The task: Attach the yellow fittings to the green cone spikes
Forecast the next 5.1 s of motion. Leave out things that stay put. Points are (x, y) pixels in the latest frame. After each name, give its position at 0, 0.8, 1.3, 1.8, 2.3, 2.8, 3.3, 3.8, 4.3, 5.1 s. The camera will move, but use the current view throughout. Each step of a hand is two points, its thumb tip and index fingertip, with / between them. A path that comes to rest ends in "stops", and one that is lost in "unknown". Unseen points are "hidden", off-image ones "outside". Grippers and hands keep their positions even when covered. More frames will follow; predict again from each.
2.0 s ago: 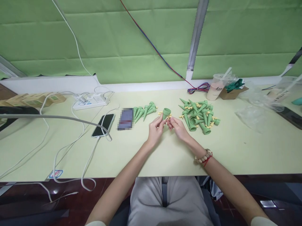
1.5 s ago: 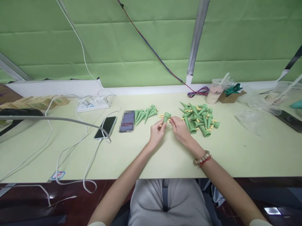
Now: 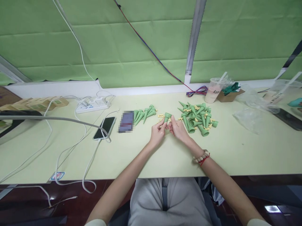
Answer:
green cone spike: (167, 118) (166, 117) (146, 115) (144, 114) (145, 114) (146, 114) (146, 113) (147, 113) (146, 114) (150, 115)
small yellow fitting: (168, 122) (167, 122) (149, 114) (146, 112) (149, 112) (149, 113) (149, 112) (151, 113) (150, 114) hidden
left hand: (168, 122)/(169, 121) (167, 122)/(167, 118) (148, 114)/(151, 119) (146, 113)/(149, 117) (148, 114)/(150, 118) (148, 114)/(150, 118) (148, 114)/(150, 117) (151, 114)/(152, 117) (149, 116)/(150, 117) (155, 117)/(153, 116)
right hand: (170, 116)/(171, 129) (169, 113)/(166, 127) (168, 125)/(165, 121) (162, 131)/(156, 126) (159, 132)/(155, 126) (161, 130)/(157, 129) (161, 130)/(157, 128) (160, 130)/(155, 131) (163, 125)/(159, 123) (175, 116)/(174, 113)

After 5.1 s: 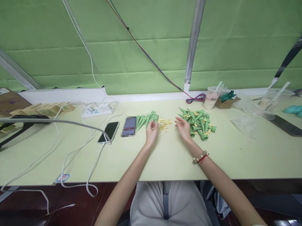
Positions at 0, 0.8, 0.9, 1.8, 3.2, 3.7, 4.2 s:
green cone spike: (153, 120) (153, 121) (154, 121) (141, 119) (151, 122) (154, 121) (154, 122)
left hand: (158, 122)/(156, 121) (157, 123)/(155, 124) (158, 123)/(156, 125) (142, 118)/(143, 120) (155, 123)/(155, 124) (158, 125)/(158, 128) (159, 127)/(158, 127)
right hand: (176, 121)/(175, 118) (171, 123)/(171, 121) (170, 124)/(171, 121) (160, 117)/(160, 115) (169, 122)/(165, 122) (174, 122)/(172, 120) (170, 124)/(169, 121)

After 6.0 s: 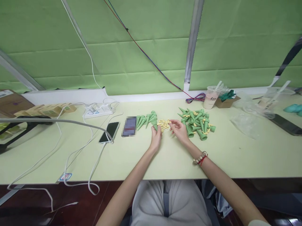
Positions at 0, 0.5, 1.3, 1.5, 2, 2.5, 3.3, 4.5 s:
right hand: (169, 123)/(169, 122) (166, 127)/(165, 129) (166, 127)/(165, 130) (168, 126)/(165, 126) (165, 130)/(164, 127) (168, 125)/(170, 133) (167, 127)/(169, 133) (172, 124)/(169, 127)

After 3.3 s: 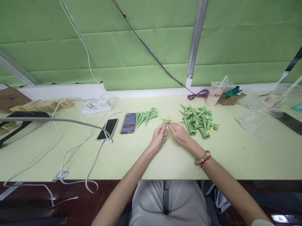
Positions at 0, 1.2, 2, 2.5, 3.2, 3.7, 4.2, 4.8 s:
green cone spike: (165, 122) (158, 120) (158, 120) (162, 121) (165, 124) stops
left hand: (167, 124)/(166, 131) (161, 120)/(160, 128) (162, 121)/(160, 127) (164, 122)/(163, 129) (167, 126)/(165, 132) (167, 125)/(165, 132) (165, 124)/(163, 132) (167, 125)/(165, 130)
right hand: (168, 125)/(170, 132) (173, 122)/(169, 125) (170, 121)/(171, 118) (169, 124)/(167, 123) (167, 124)/(171, 131) (167, 122)/(171, 132) (167, 125)/(168, 130) (167, 122)/(168, 133)

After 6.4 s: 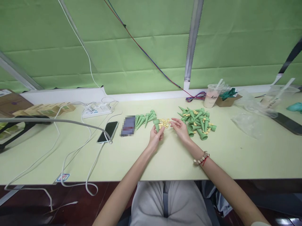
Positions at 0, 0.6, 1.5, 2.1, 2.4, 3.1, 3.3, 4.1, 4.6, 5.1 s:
left hand: (166, 126)/(162, 127) (160, 122)/(164, 124) (161, 124)/(164, 127) (158, 123)/(162, 124) (161, 125)/(163, 129) (162, 126)/(164, 129) (164, 127)/(164, 131) (163, 125)/(162, 131) stops
right hand: (170, 121)/(171, 119) (165, 126)/(164, 127) (166, 125)/(165, 122) (166, 124)/(167, 118) (165, 125)/(166, 119) (165, 126)/(165, 127) (166, 124)/(167, 130) (167, 122)/(167, 132) (165, 125)/(166, 126) (166, 125)/(166, 127)

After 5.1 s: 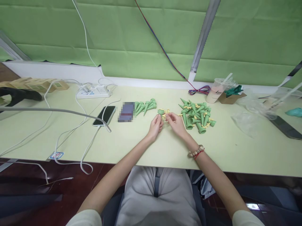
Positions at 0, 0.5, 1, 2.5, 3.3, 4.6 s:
right hand: (165, 115)/(164, 118) (165, 118)/(164, 120) (165, 117)/(166, 123) (165, 118)/(168, 125) (164, 119)/(168, 126) (164, 116)/(165, 124)

